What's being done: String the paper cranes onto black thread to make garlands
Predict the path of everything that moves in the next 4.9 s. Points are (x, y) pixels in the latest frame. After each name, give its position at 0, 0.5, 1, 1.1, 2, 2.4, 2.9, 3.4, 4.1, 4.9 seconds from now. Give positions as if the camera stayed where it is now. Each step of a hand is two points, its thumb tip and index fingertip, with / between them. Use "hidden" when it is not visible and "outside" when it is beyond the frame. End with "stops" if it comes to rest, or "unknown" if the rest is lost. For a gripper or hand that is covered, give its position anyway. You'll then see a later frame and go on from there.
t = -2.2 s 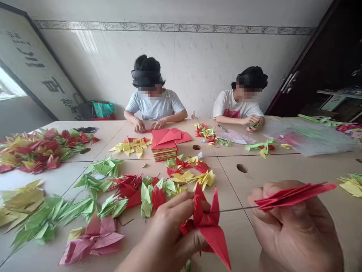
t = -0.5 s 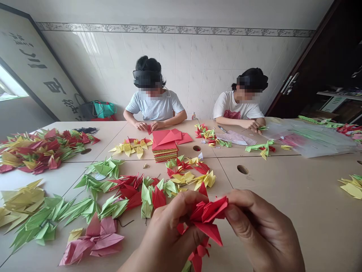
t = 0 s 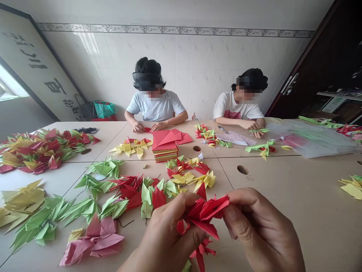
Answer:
garland of red paper cranes on black thread: (204, 218) (203, 232) (216, 246) (219, 250) (192, 226) (196, 229) (194, 230) (200, 235) (203, 229) (205, 229)
left hand: (208, 226)/(205, 217) (204, 212)/(202, 226) (213, 219)/(201, 245) (217, 229)/(205, 252) (189, 201)/(184, 226) (195, 208)/(191, 228) (188, 201)/(196, 220) (201, 221)/(205, 218) (197, 242)/(197, 190) (197, 215)/(193, 187)
right hand: (226, 203)/(221, 209) (209, 212)/(206, 219) (229, 193)/(225, 196) (237, 189)/(231, 188) (219, 210)/(216, 213) (203, 213)/(198, 220) (213, 211)/(212, 221) (204, 211)/(204, 221) (205, 207)/(204, 219) (208, 200)/(214, 218)

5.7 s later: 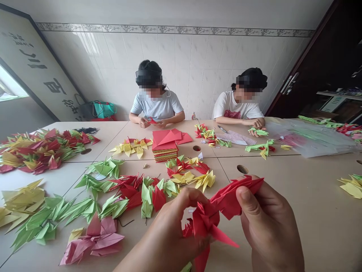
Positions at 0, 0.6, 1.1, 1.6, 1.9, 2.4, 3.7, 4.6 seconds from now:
garland of red paper cranes on black thread: (214, 214) (213, 210) (210, 213) (208, 210) (210, 213) (211, 217) (196, 216) (193, 231)
left hand: (206, 236)/(209, 217) (191, 219)/(203, 205) (195, 218)/(201, 206) (212, 224)/(203, 209) (212, 221)/(200, 208) (210, 219)/(195, 210) (192, 210)/(193, 198) (197, 215)/(199, 197)
right hand: (236, 187)/(233, 201) (228, 201)/(226, 205) (222, 216)/(218, 215) (216, 201)/(219, 210) (221, 212)/(224, 222) (224, 211)/(219, 216) (221, 208)/(221, 220) (215, 208)/(220, 223)

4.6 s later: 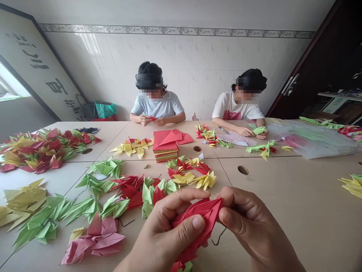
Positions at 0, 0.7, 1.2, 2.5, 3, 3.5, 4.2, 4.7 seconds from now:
garland of red paper cranes on black thread: (198, 230) (199, 230) (195, 223) (199, 221) (194, 224) (190, 219) stops
left hand: (202, 215)/(203, 197) (200, 214)/(197, 212) (194, 204)/(191, 206) (196, 204)/(200, 199) (198, 205)/(200, 200) (191, 200)/(194, 193) (194, 198)/(197, 193) (190, 197)/(195, 195)
right hand: (219, 209)/(225, 223) (231, 200)/(235, 220) (217, 195)/(215, 201) (220, 209)/(218, 211) (203, 217)/(203, 224) (216, 205)/(211, 204) (205, 208)/(205, 213) (214, 203)/(213, 214)

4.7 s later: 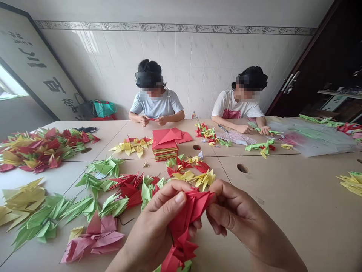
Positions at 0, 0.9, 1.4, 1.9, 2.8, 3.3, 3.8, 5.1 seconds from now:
garland of red paper cranes on black thread: (184, 218) (187, 217) (190, 226) (214, 194) (232, 198) (232, 200) (221, 204) (218, 204)
left hand: (184, 196)/(190, 194) (191, 198)/(195, 197) (197, 202)/(205, 207) (222, 236)/(217, 200) (209, 206)/(196, 166) (224, 228)/(220, 213) (211, 203)/(214, 203) (203, 229)/(217, 195)
right hand: (209, 203)/(208, 214) (210, 214)/(211, 205) (192, 212)/(189, 202) (231, 178)/(231, 193) (262, 176)/(259, 194) (268, 177)/(264, 196) (234, 195)/(231, 203) (238, 194)/(234, 199)

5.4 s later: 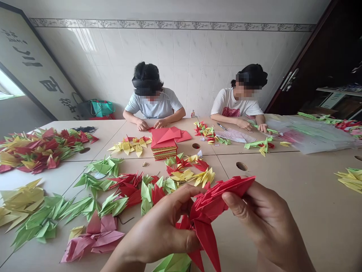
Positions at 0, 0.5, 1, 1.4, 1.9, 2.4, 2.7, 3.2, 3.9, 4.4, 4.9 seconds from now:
garland of red paper cranes on black thread: (209, 209) (208, 207) (203, 201) (202, 201) (225, 197) (246, 195) (245, 195) (228, 211) (224, 203) (221, 203) (218, 197)
left hand: (209, 245)/(213, 201) (210, 223)/(204, 216) (204, 211)/(195, 195) (203, 213)/(193, 186) (223, 264)/(204, 182) (226, 246)/(231, 220) (221, 233)/(214, 199) (214, 212)/(210, 196) (209, 213)/(220, 203) (222, 225)/(218, 194) (213, 208)/(207, 183)
right hand: (221, 194)/(222, 202) (220, 194)/(219, 202) (201, 207)/(203, 206) (202, 198)/(203, 212) (238, 175)/(242, 202) (274, 171)/(271, 198) (280, 171)/(279, 197) (247, 188)/(246, 206) (231, 188)/(241, 209) (230, 189)/(233, 206) (220, 192)/(221, 206)

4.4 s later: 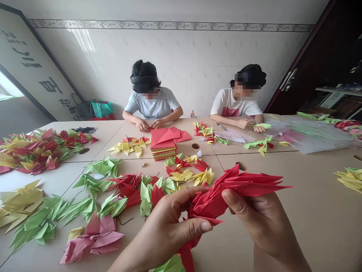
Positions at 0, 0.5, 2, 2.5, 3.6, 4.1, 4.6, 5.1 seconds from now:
garland of red paper cranes on black thread: (212, 202) (210, 197) (228, 194) (228, 195) (221, 201) (219, 201) (218, 205) (216, 202)
left hand: (212, 225)/(211, 193) (205, 207)/(200, 183) (219, 236)/(217, 192) (205, 207)/(211, 209) (191, 197)/(204, 192) (196, 207)/(203, 217) (195, 202)/(206, 210) (203, 252)/(214, 220)
right hand: (220, 188)/(223, 205) (211, 191)/(212, 206) (243, 177)/(239, 192) (245, 179)/(247, 198) (235, 180)/(241, 202) (237, 181)/(237, 195) (226, 186)/(240, 212) (226, 183)/(242, 210)

